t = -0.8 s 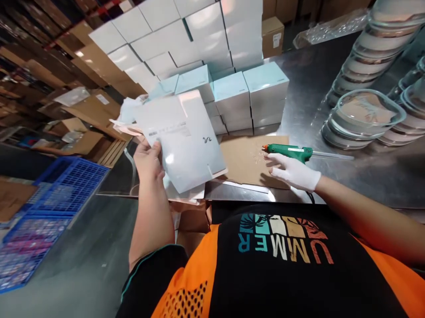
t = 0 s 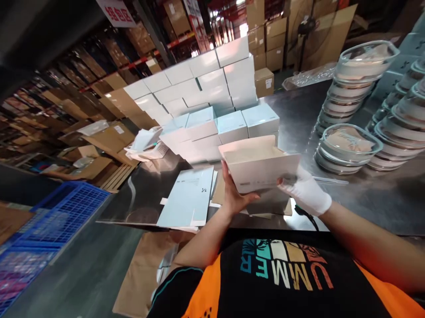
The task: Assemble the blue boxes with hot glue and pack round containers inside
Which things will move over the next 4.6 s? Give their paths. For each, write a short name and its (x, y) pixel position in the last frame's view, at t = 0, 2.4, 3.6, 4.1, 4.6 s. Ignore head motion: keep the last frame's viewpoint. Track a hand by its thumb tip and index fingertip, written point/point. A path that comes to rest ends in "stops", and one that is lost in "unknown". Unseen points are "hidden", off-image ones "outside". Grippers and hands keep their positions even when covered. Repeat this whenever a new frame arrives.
light blue cardboard box: (259, 168) (255, 190) (267, 198) (256, 132) (336, 140)
round clear-lidded containers: (348, 144) (348, 144) (348, 144) (353, 145) (383, 148)
left hand: (258, 195)/(222, 160) (241, 175)/(233, 166) (253, 192)/(262, 174) (253, 167)/(250, 158) (319, 169)/(318, 163)

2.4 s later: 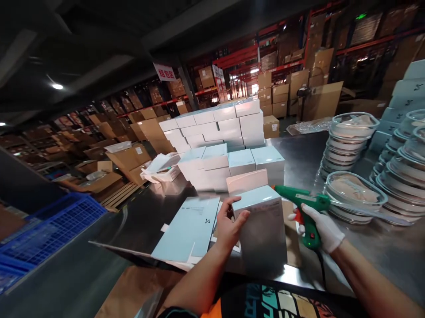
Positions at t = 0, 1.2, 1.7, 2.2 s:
light blue cardboard box: (260, 228) (272, 237) (261, 172) (334, 187)
round clear-lidded containers: (353, 192) (353, 192) (353, 193) (378, 201)
left hand: (248, 210)/(240, 200) (258, 229)/(267, 212) (259, 204)/(256, 194) (321, 214)/(321, 207)

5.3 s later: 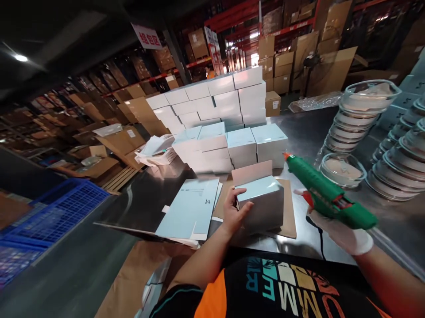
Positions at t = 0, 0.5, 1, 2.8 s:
light blue cardboard box: (259, 203) (265, 207) (262, 206) (246, 127)
left hand: (250, 202)/(244, 191) (262, 206)/(254, 193) (248, 200)/(244, 190) (184, 199)/(170, 198)

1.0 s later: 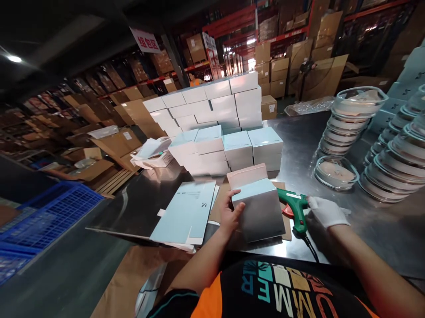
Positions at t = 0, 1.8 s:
light blue cardboard box: (258, 208) (242, 130)
left hand: (244, 203)/(239, 193) (179, 202)/(165, 202)

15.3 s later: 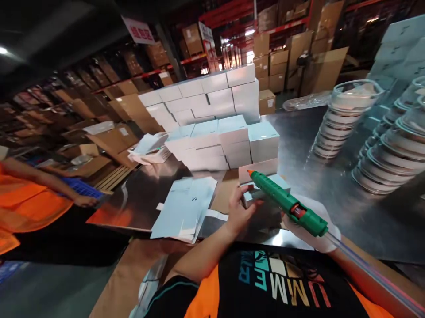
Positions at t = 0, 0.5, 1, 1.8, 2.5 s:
green hot glue gun: (289, 205) (298, 192) (305, 183) (280, 185) (280, 185)
light blue cardboard box: (264, 208) (260, 203) (257, 203) (254, 205) (251, 203)
left hand: (262, 199)/(253, 188) (256, 198)/(247, 187) (248, 195)/(241, 185) (245, 204)/(240, 192) (244, 211)/(248, 201)

